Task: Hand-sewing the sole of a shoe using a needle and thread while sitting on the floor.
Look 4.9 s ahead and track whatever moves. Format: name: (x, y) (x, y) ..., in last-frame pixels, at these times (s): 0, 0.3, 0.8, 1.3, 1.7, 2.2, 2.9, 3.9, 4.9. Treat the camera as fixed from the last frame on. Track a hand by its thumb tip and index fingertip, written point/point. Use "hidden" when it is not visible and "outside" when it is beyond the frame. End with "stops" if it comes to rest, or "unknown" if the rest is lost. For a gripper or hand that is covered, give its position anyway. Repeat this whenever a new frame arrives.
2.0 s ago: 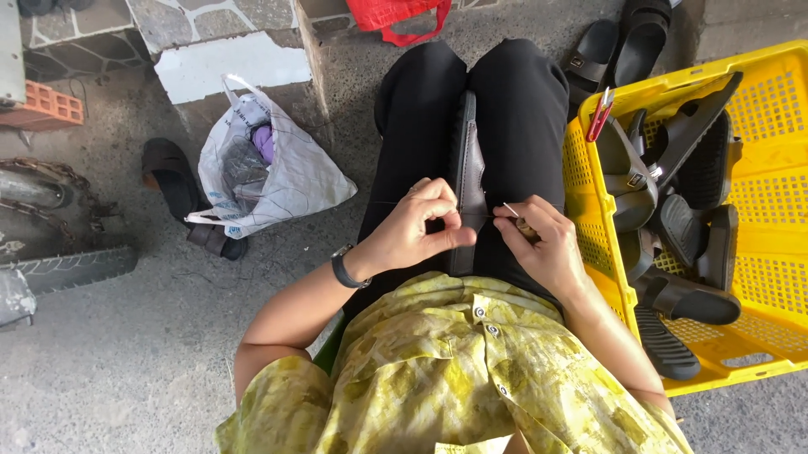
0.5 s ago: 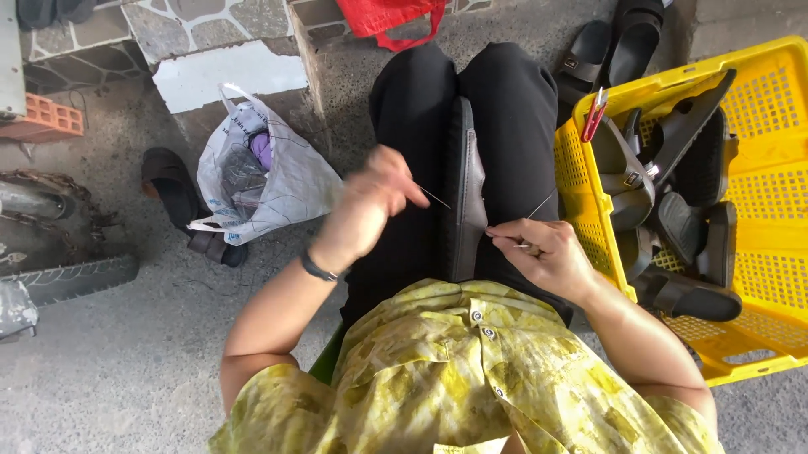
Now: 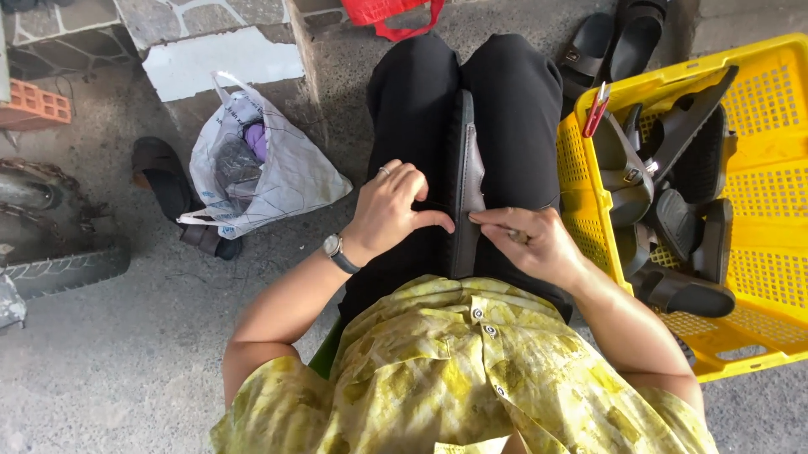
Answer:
wooden-handled sewing awl: (516, 236) (513, 217) (502, 216) (501, 218) (495, 219) (501, 215) (518, 221) (531, 227) (530, 236)
thin dark sewing thread: (437, 206) (410, 186) hidden hidden hidden (475, 220) (468, 216) (498, 221) (449, 201)
left hand: (456, 229)/(422, 201) (386, 153)/(381, 170) (471, 236)/(460, 157) (471, 241)/(462, 160) (474, 242)/(465, 161) (462, 239)/(473, 236) (463, 221)/(455, 198) (477, 227)/(487, 203) (415, 197)/(447, 210)
right hand: (490, 231)/(480, 216) (506, 224)/(490, 200) (506, 218)/(478, 199) (508, 221)/(479, 200) (484, 218)/(472, 199) (500, 225)/(504, 211) (514, 227)/(486, 206) (559, 230)/(522, 209) (508, 242)/(501, 228)

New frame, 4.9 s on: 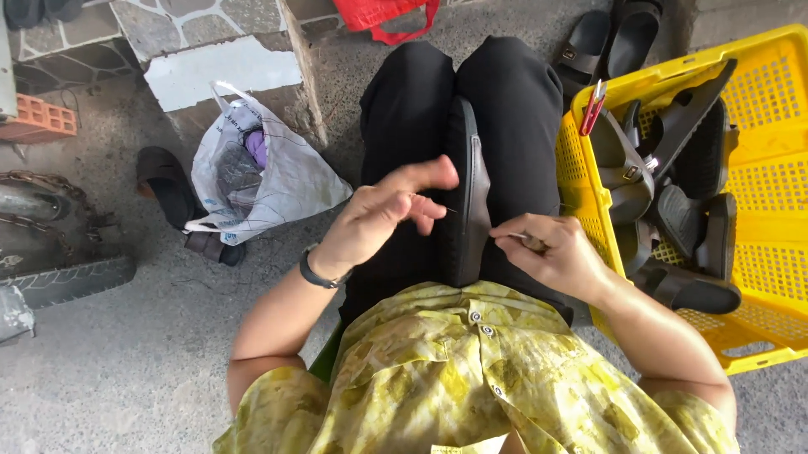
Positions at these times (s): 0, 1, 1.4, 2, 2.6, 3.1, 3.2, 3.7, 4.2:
wooden-handled sewing awl: (530, 241) (507, 219) (492, 221) (491, 218) (512, 252) (579, 225) (533, 226) (538, 219) (518, 214)
thin dark sewing thread: (447, 208) hidden hidden (460, 210) (497, 222) (519, 192) (534, 183) (490, 216) hidden
left hand: (412, 207)/(445, 219) (463, 232)/(457, 177) (467, 236)/(462, 179) (454, 222)/(457, 210) (478, 225)/(485, 222) (477, 242)/(456, 208) (468, 234)/(441, 220) (462, 222)/(448, 204) (423, 173)/(415, 135)
right hand: (508, 247)/(500, 234) (509, 223)/(475, 206) (493, 228)/(477, 208) (487, 229)/(488, 208) (519, 250)/(498, 236) (588, 233)/(597, 190) (504, 246)/(526, 199) (503, 227)/(501, 217) (513, 216)/(483, 199)

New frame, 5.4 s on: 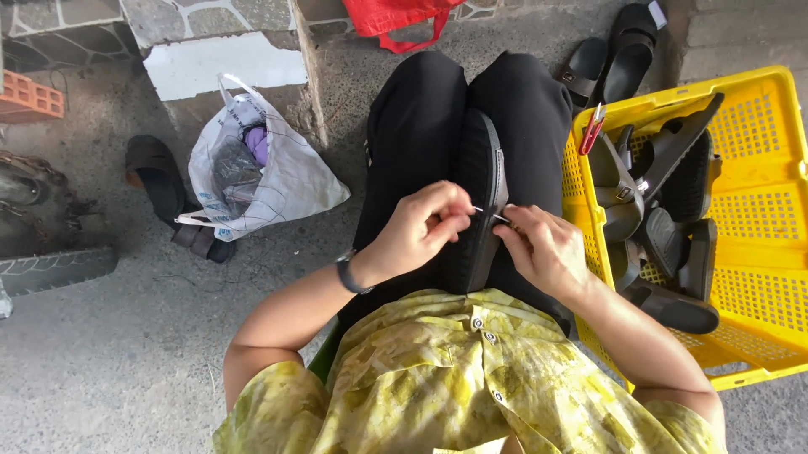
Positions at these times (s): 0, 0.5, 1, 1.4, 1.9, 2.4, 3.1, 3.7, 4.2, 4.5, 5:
wooden-handled sewing awl: (505, 221) (550, 238) (531, 235) (514, 233) (540, 238) (524, 223) (526, 209) (504, 211) (531, 215) (527, 241) (539, 233)
thin dark sewing thread: (475, 208) (516, 232) (541, 246) (497, 228) (502, 224) (452, 198) (458, 201) (465, 203) (476, 202) (499, 228) (532, 199)
left hand: (467, 226)/(473, 212) (486, 221)/(510, 198) (490, 234)/(484, 237) (487, 237)/(485, 238) (459, 210)/(458, 225) (472, 223)/(438, 193) (476, 220)/(472, 178) (483, 229)/(449, 217) (477, 214)/(464, 201) (491, 217)/(505, 208) (485, 234)/(468, 198)
right hand: (500, 229)/(503, 208) (562, 239)/(534, 214) (620, 257)/(602, 257) (524, 246)/(513, 240) (512, 235)/(508, 223) (500, 222)/(497, 211) (524, 215)/(494, 194) (500, 218)/(504, 208) (526, 223)/(505, 197) (553, 244)/(520, 220) (624, 234)/(648, 187)

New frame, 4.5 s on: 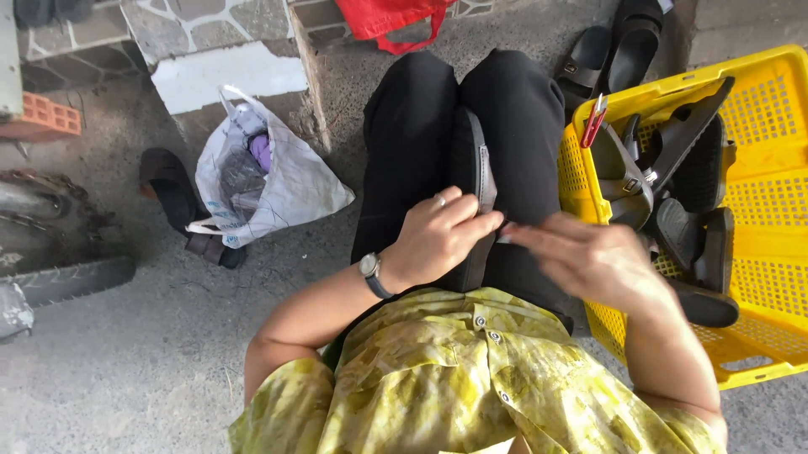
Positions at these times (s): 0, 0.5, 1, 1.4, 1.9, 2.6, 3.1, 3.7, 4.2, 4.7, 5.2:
wooden-handled sewing awl: (528, 242) (540, 234) (553, 226) (518, 209) (527, 203) (508, 205) (505, 209) (528, 239) (540, 231) (550, 222) (514, 197)
thin dark sewing thread: (499, 230) (531, 200) (500, 215) (437, 181) hidden hidden (478, 207) (502, 225) (505, 218) (463, 187) (435, 177)
left hand: (490, 219)/(503, 209) (484, 237)/(466, 200) (449, 203)/(449, 196) (430, 174)/(408, 182) (475, 221)/(471, 172) (482, 224)/(475, 179) (460, 210)/(469, 200) (488, 216)/(513, 205) (491, 234)/(487, 206) (416, 141)/(450, 154) (427, 156)/(408, 166)
right hand: (554, 244)/(519, 221) (626, 234)/(650, 185) (520, 228)/(516, 219) (516, 214)/(499, 193) (523, 210)/(491, 192) (508, 214)/(490, 196) (502, 215)/(501, 194) (557, 245)/(522, 220) (687, 209)/(681, 174) (516, 229)/(513, 219) (513, 203)/(504, 184)

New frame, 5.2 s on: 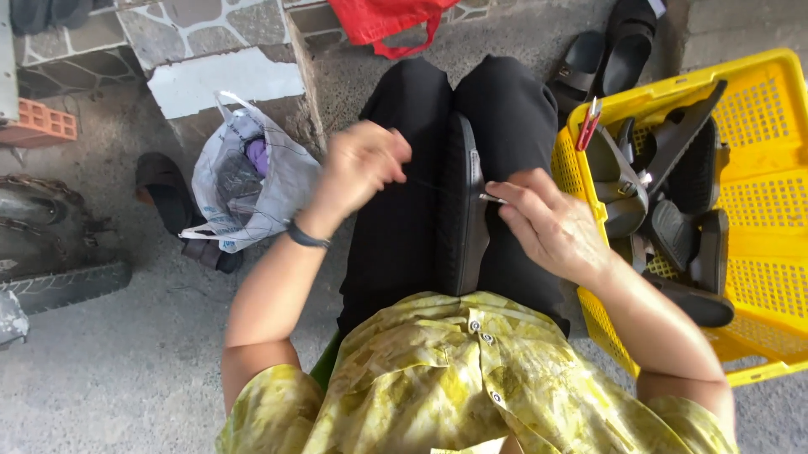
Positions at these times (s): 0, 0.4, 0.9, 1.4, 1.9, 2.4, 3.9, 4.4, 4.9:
wooden-handled sewing awl: (504, 202) (516, 199) (501, 204) (487, 222) (480, 205) (555, 224) (499, 214) (514, 201) (488, 202)
thin dark sewing thread: (425, 184) (410, 192) (390, 202) (371, 211) (450, 196) (490, 252) (447, 208) stops
left hand: (418, 164)/(399, 175) (460, 222)/(456, 168) (463, 225)/(456, 179) (472, 237)/(465, 201) (447, 213)/(451, 204) (471, 218)/(482, 192) (441, 207)/(421, 194) (462, 222)/(457, 179) (472, 219)/(456, 190)
right hand: (502, 207)/(493, 189) (516, 204)/(481, 193) (505, 212)/(477, 200) (490, 227)/(486, 217) (476, 214)/(473, 197) (559, 227)/(524, 200) (493, 216)/(485, 199) (513, 210)/(482, 196) (490, 211)/(482, 199)

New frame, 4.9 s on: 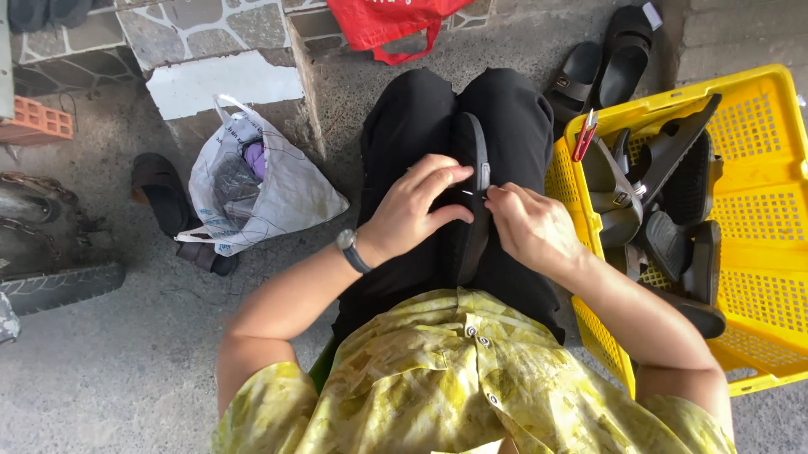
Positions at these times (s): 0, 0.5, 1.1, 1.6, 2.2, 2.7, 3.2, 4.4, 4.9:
black sandal with gray-brown strap: (468, 199) (469, 197) (471, 194) (471, 190) (482, 196) (472, 201) (472, 199) (469, 186) (476, 182)
wooden-handled sewing awl: (492, 199) (495, 199) (528, 207) (508, 213) (539, 226) (525, 206) (525, 193) (488, 211) (499, 203)
thin dark sewing thread: (450, 200) (449, 197) (484, 201) (496, 211) (470, 191) (453, 194) hidden (459, 225) (471, 197)
left hand: (476, 216)/(461, 186) (464, 214)/(450, 210) (486, 204)/(476, 187) (483, 230)/(488, 221) (447, 178)/(461, 195) (472, 218)/(434, 192) (470, 213)/(466, 159) (463, 253)/(461, 249) (468, 214)/(463, 192)
right hand: (494, 208)/(486, 196) (496, 212)/(493, 192) (537, 214)/(507, 186) (520, 227)/(504, 218) (512, 226)/(505, 216) (497, 210)/(497, 197) (520, 204)/(492, 189) (488, 218)/(485, 205) (504, 210)/(493, 194)

